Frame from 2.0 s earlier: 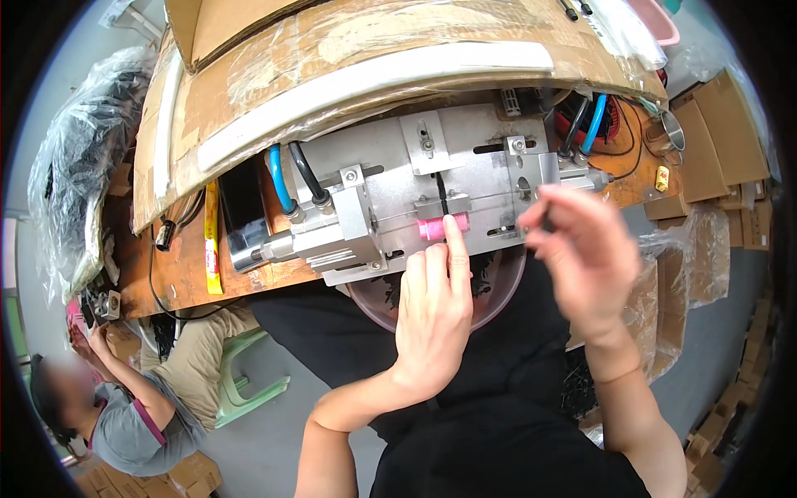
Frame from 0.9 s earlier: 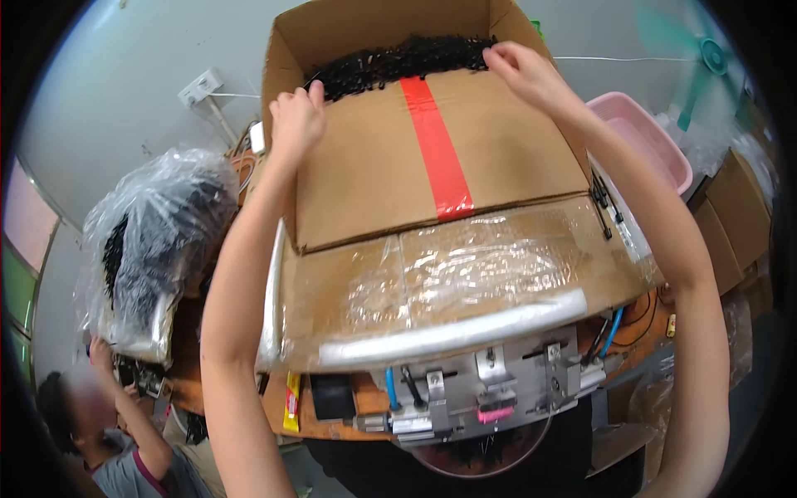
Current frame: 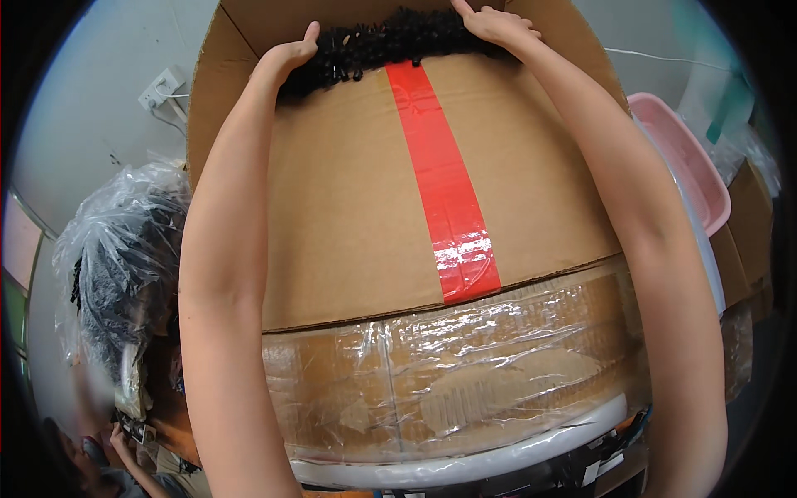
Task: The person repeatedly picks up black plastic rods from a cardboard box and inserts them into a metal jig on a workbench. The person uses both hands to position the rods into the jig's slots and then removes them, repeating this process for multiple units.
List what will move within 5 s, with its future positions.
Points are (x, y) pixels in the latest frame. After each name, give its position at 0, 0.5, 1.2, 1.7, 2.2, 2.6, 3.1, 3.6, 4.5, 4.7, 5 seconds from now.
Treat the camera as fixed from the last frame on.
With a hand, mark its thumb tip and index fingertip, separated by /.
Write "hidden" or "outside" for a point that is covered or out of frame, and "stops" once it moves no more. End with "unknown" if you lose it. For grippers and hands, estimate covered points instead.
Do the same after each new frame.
large pile of black plastic rods: (389, 45) (394, 44) (398, 97) (419, 195) (430, 250) (436, 283) (450, 350) (445, 354) (435, 360) stops
left hand: (314, 42)/(297, 47) (335, 47)/(323, 43) (361, 89)/(325, 85) (368, 184)/(328, 160) (375, 224)/(316, 189) (325, 213)/(288, 203) (350, 224)/(268, 164) unknown
right hand: outside/(493, 14) (425, 14)/(463, 14) (432, 71)/(450, 61) (468, 173)/(477, 137) (483, 194)/(489, 159) (515, 167)/(501, 147) (506, 215)/(525, 120) unknown

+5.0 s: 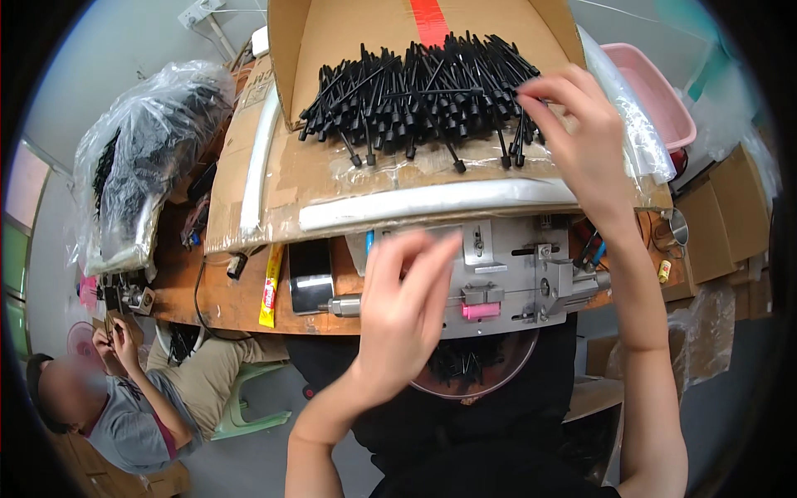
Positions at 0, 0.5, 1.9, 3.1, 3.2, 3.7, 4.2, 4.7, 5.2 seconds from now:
small heap of black plastic rods: (466, 359) (466, 359) (466, 359) hidden hidden hidden hidden (449, 351) (438, 349)
black plastic rod: (452, 153) hidden (483, 315) hidden hidden hidden hidden hidden hidden
black plastic rod: hidden (490, 82) (492, 309) hidden hidden hidden hidden hidden hidden
left hand: (444, 268)/(454, 235) (446, 171)/(443, 147) (463, 379)/(465, 334) (537, 343)/(537, 332) (534, 344)/(535, 334) (539, 347)/(539, 342) (500, 338)/(507, 323) (387, 309)/(384, 300) (399, 347)/(390, 332)
right hand: (526, 105)/(531, 96) (496, 79)/(491, 69) (495, 352)/(496, 316) (548, 357)/(538, 341) (548, 355)/(538, 339) (549, 357)/(540, 338) (541, 362)/(530, 345) (468, 382)/(467, 352) (459, 360)/(454, 335)

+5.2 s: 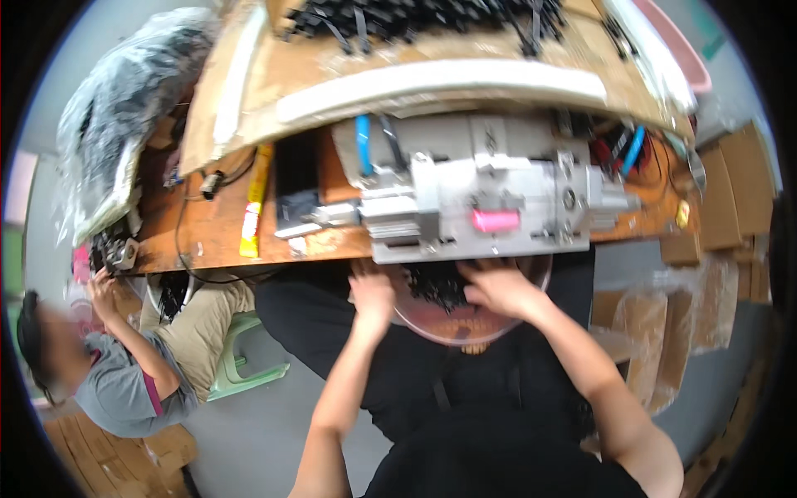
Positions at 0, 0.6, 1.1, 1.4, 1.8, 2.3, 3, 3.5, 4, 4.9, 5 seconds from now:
large pile of black plastic rods: (421, 15) (421, 15) outside outside outside stops
small heap of black plastic rods: (442, 284) (466, 282) stops
black plastic rod: hidden hidden hidden hidden outside outside (499, 210) hidden hidden hidden hidden
black plastic rod: hidden hidden hidden hidden outside (540, 5) (680, 132) (495, 218) hidden hidden hidden
black plastic rod: hidden hidden hidden hidden hidden (482, 25) (482, 25) (474, 27) (497, 210) hidden hidden
black plastic rod: hidden hidden hidden hidden hidden hidden hidden hidden hidden (517, 10) outside
left hand: (399, 283)/(389, 267) (202, 236)/(253, 157) (442, 36)/outside (438, 33)/outside (404, 2)/outside (373, 26)/outside (486, 276)/(503, 216) (466, 51)/(470, 38) (486, 284)/(497, 220) (477, 14)/(476, 1) (462, 27)/(463, 12)
right hand: (466, 297)/(460, 268) (721, 185)/(687, 125) (454, 17)/outside (477, 2)/outside outside unknown

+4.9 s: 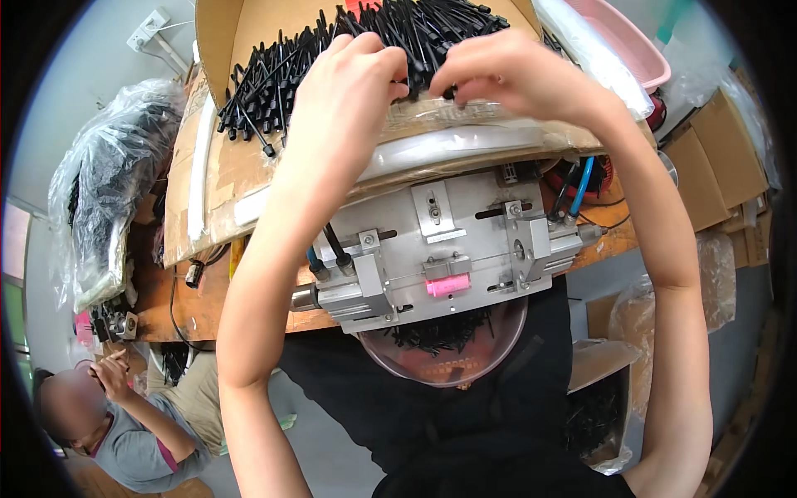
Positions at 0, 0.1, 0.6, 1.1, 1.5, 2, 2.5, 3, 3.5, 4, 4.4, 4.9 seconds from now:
black plastic rod: (403, 67) (386, 78) (364, 130) (449, 269) (451, 275) hidden hidden hidden hidden hidden hidden hidden
black plastic rod: (436, 67) (450, 30) (529, 42) (616, 72) (501, 272) (449, 278) hidden hidden hidden hidden hidden hidden
black plastic rod: hidden hidden hidden hidden hidden hidden (372, 40) (284, 66) (453, 268) (447, 291) hidden hidden
black plastic rod: hidden hidden hidden hidden hidden hidden (425, 62) (523, 63) (648, 94) (455, 281) (449, 283) hidden
left hand: (397, 82)/(394, 68) (380, 105)/(379, 88) (334, 187)/(349, 159) (446, 330)/(452, 277) (446, 339)/(442, 281) (417, 335)/(410, 273) (380, 68)/(378, 51) (299, 155)/(287, 112) (449, 329)/(453, 280) (432, 356)/(418, 302) (391, 268)/(386, 205) (387, 94)/(389, 83)
right hand: (465, 86)/(445, 80) (478, 51)/(454, 40) outside (677, 121)/(637, 81) (494, 326)/(498, 283) (463, 333)/(452, 286) (443, 83)/(427, 77) outside (679, 169)/(658, 127) (465, 330)/(458, 287) (470, 305)/(461, 258) (450, 85)/(429, 81)

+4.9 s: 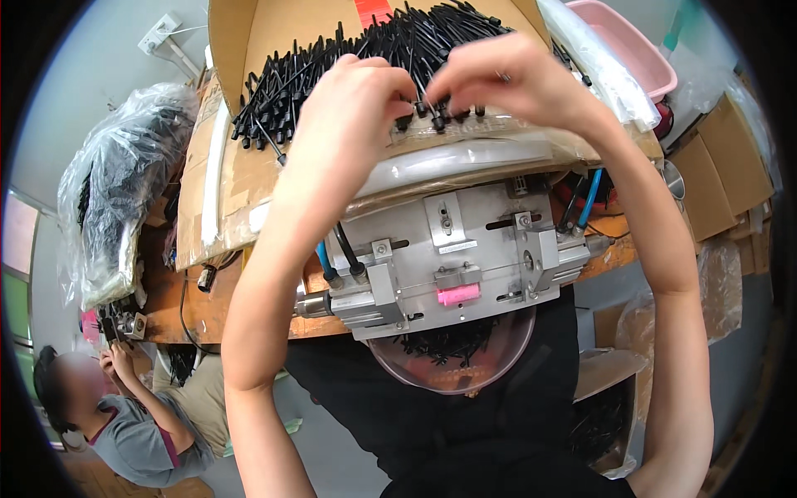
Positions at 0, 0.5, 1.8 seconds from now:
black plastic rod: (403, 85) (358, 134) hidden
black plastic rod: (433, 77) hidden (462, 288)
left hand: (400, 105)/(403, 94) (364, 209)/(366, 179) (421, 358)/(417, 303)
right hand: (462, 97)/(441, 93) outside (469, 338)/(462, 292)

